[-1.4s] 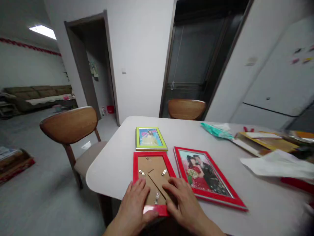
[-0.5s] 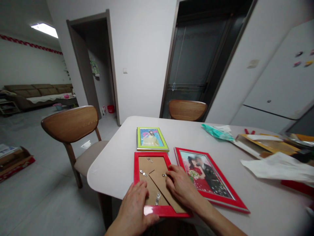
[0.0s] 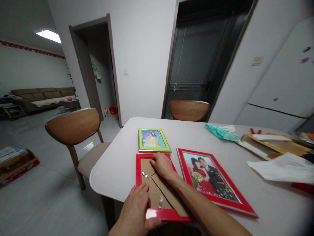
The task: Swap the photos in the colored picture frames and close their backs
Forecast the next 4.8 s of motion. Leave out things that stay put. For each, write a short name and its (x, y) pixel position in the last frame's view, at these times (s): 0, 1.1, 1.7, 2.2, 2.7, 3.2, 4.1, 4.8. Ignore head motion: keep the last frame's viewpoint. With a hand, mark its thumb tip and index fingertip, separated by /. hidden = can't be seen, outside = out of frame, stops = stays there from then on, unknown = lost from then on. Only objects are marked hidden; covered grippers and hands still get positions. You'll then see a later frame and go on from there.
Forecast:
red picture frame with family portrait: (158, 183) (158, 183) (158, 182) (160, 183) (179, 174) (213, 173) (211, 174) (211, 174)
green picture frame: (153, 140) (153, 140) (153, 140) (153, 140) (153, 140) (153, 140) (154, 139) (151, 180)
left hand: (158, 226)/(153, 204) (157, 227)/(153, 207) (158, 223)/(152, 209) (160, 221)/(155, 209) (178, 196)/(150, 166) (203, 191)/(191, 170) (147, 162)/(144, 150) (141, 172)/(139, 159)
right hand: (152, 159)/(153, 162) (145, 177)/(145, 181) (169, 211)/(160, 215) (187, 179)/(181, 170) (193, 176)/(186, 164) (227, 169)/(220, 163) (167, 146)/(167, 144) (167, 218)/(159, 201)

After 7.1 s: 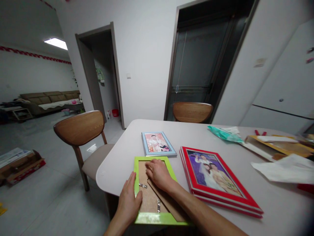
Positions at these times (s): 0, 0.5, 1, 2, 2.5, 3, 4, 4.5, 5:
green picture frame: (156, 187) (156, 186) (156, 186) (163, 189) (161, 187) (160, 188) (161, 183) stops
larger brown backing board with stand: (156, 186) (156, 185) (155, 185) (137, 175) (123, 173) (119, 174) stops
photo of woman in yellow dress: hidden hidden hidden (163, 180) (158, 183) (158, 185) (144, 170) (128, 179) (153, 180)
left hand: (138, 190)/(135, 173) (138, 190)/(136, 174) (138, 190)/(136, 173) (128, 172)/(127, 168) (115, 171)/(116, 171) (147, 203)/(142, 176) (142, 190)/(141, 170) (120, 188)/(121, 191) (137, 194)/(138, 188)
right hand: (146, 170)/(146, 169) (142, 179)/(141, 180) (159, 207)/(154, 207) (161, 178)/(158, 167) (171, 183)/(165, 177) (172, 179)/(168, 168) (171, 168)/(170, 156) (174, 176)/(171, 166) (160, 173)/(150, 172)

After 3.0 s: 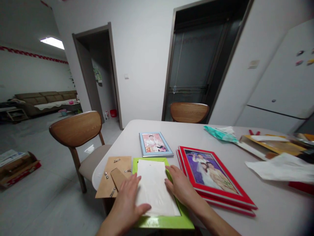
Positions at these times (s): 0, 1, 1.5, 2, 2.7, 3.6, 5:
larger brown backing board with stand: (116, 176) (116, 176) (116, 176) (116, 176) (116, 176) (116, 176) (130, 168)
photo of woman in yellow dress: (155, 186) (140, 172) (124, 181) (149, 182) (162, 179) (156, 183) (156, 172)
left hand: (143, 205)/(139, 177) (138, 192)/(137, 171) (117, 191)/(117, 194) (133, 196)/(135, 190) unknown
right hand: (168, 180)/(165, 169) (167, 169)/(167, 157) (171, 176)/(168, 167) (156, 174)/(147, 173) (172, 168)/(167, 164) (163, 171)/(164, 170) (142, 188)/(137, 174)

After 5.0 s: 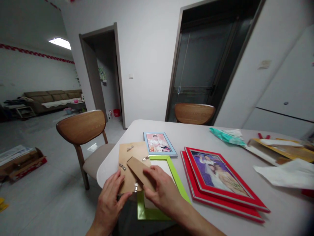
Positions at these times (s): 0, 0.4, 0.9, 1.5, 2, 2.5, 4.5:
green picture frame: (161, 186) (161, 186) (157, 182) (156, 181) (157, 181) (157, 182) (176, 166)
larger brown backing board with stand: (134, 167) (159, 183) (156, 181) (156, 180) (157, 180) (156, 181) (167, 163)
left hand: (127, 191)/(125, 177) (153, 207)/(153, 194) (156, 225)/(152, 208) (152, 221)/(150, 207) stops
right hand: (146, 187)/(141, 173) (175, 203)/(169, 190) (163, 202)/(159, 203) (164, 204)/(158, 207) (169, 176)/(167, 178) (153, 177)/(150, 179) (174, 169)/(169, 163)

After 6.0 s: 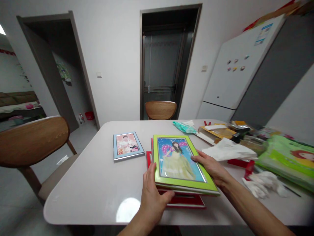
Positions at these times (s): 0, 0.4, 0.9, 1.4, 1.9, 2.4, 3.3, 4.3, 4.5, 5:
green picture frame: (179, 161) (173, 171) (170, 158) (168, 159) (167, 163) stops
light blue picture frame: (128, 145) (128, 145) (128, 145) (125, 160) (121, 192) (94, 183) (118, 186) (119, 186) (118, 187) (121, 188)
photo of woman in yellow dress: (179, 160) (173, 169) (170, 157) (168, 159) (167, 162) stops
smaller brown backing board with stand: hidden hidden hidden hidden hidden (75, 194) (99, 192) (103, 192) (99, 194) (98, 195)
pink photo of person in white: (128, 144) (128, 144) (128, 144) (125, 159) (121, 190) hidden hidden hidden hidden hidden
left hand: (168, 193)/(154, 164) (159, 208)/(154, 177) (147, 171)/(141, 153) (123, 183)/(123, 174) (126, 235)/(129, 215) (81, 202)/(70, 186) (105, 224)/(107, 213) (107, 226)/(109, 211) (107, 227)/(108, 215) (107, 228)/(108, 216)
right hand: (190, 158)/(186, 150) (184, 166)/(180, 160) (179, 152)/(180, 147) (181, 158)/(178, 151) (138, 188)/(134, 174) (115, 191)/(112, 177) (116, 206)/(113, 206) (103, 186)/(104, 188) (108, 183)/(108, 183) (131, 174)/(128, 177)

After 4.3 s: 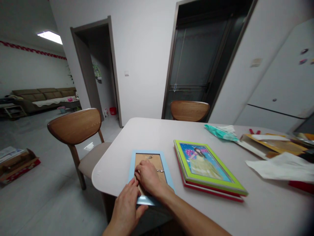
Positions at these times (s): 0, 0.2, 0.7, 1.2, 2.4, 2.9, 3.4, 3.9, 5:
light blue picture frame: (150, 175) (149, 176) (151, 177) (154, 177) (155, 175) (154, 176) (154, 180) stops
smaller brown backing board with stand: (150, 173) (148, 174) (149, 174) (150, 172) (105, 173) stops
pink photo of person in white: hidden hidden hidden hidden (152, 171) (126, 170) (131, 178) (131, 163) (156, 177)
left hand: (141, 205)/(143, 193) (141, 206)/(142, 196) (142, 207)/(142, 197) (145, 198)/(143, 183) (157, 197)/(153, 174) (119, 178)/(115, 166) (121, 195)/(120, 182) (127, 185)/(132, 168) (148, 205)/(149, 186)
right hand: (136, 172)/(136, 173) (141, 170)/(139, 170) (161, 167)/(157, 169) (159, 177)/(155, 169) (166, 166)/(167, 150) (169, 171)/(167, 158) (162, 174)/(160, 164) (138, 164)/(141, 148) (166, 166)/(162, 157)

